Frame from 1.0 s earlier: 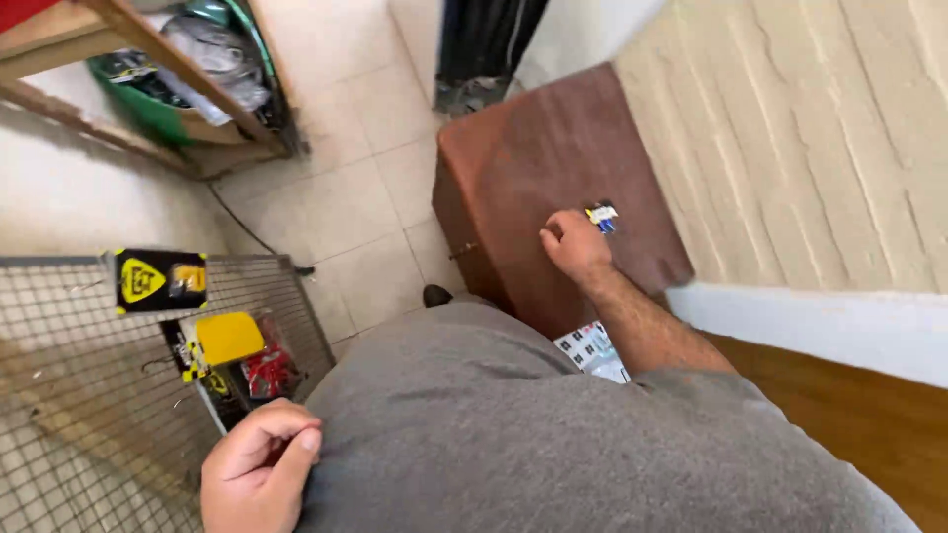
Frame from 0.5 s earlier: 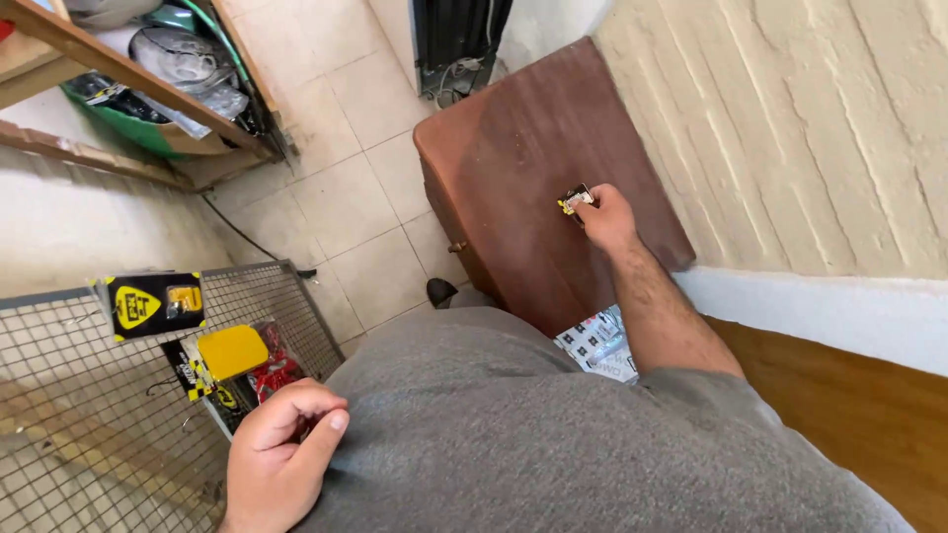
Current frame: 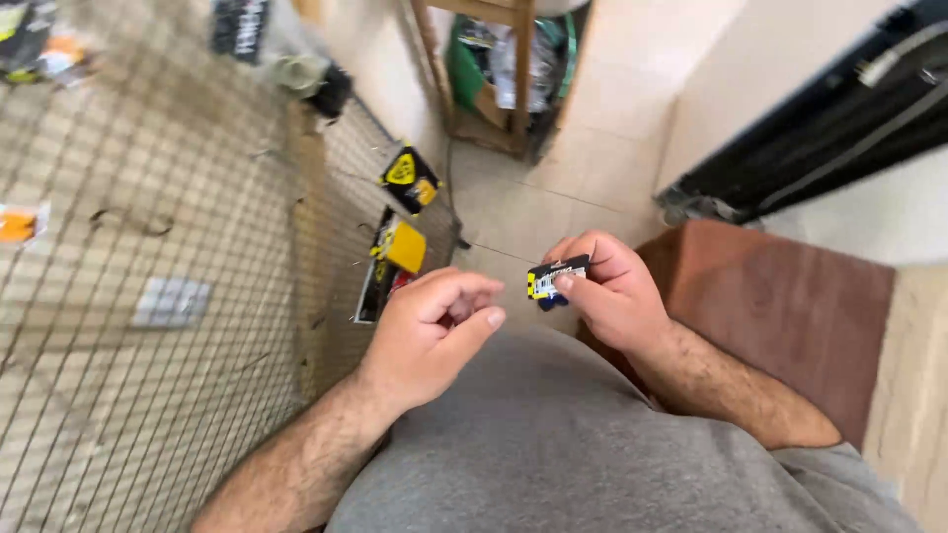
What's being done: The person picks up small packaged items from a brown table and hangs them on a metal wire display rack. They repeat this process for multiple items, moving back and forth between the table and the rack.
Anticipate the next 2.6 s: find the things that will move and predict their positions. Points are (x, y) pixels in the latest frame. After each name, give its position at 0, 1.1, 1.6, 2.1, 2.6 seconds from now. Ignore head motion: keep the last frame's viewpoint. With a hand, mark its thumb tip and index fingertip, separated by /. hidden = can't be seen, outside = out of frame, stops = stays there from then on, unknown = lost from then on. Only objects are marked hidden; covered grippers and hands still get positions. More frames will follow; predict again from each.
small pack of blue bulbs: (555, 281) outside outside outside outside
left hand: (500, 309)/(500, 291) outside outside outside outside
right hand: (552, 282)/(566, 283) outside outside outside (275, 364)/(283, 366)

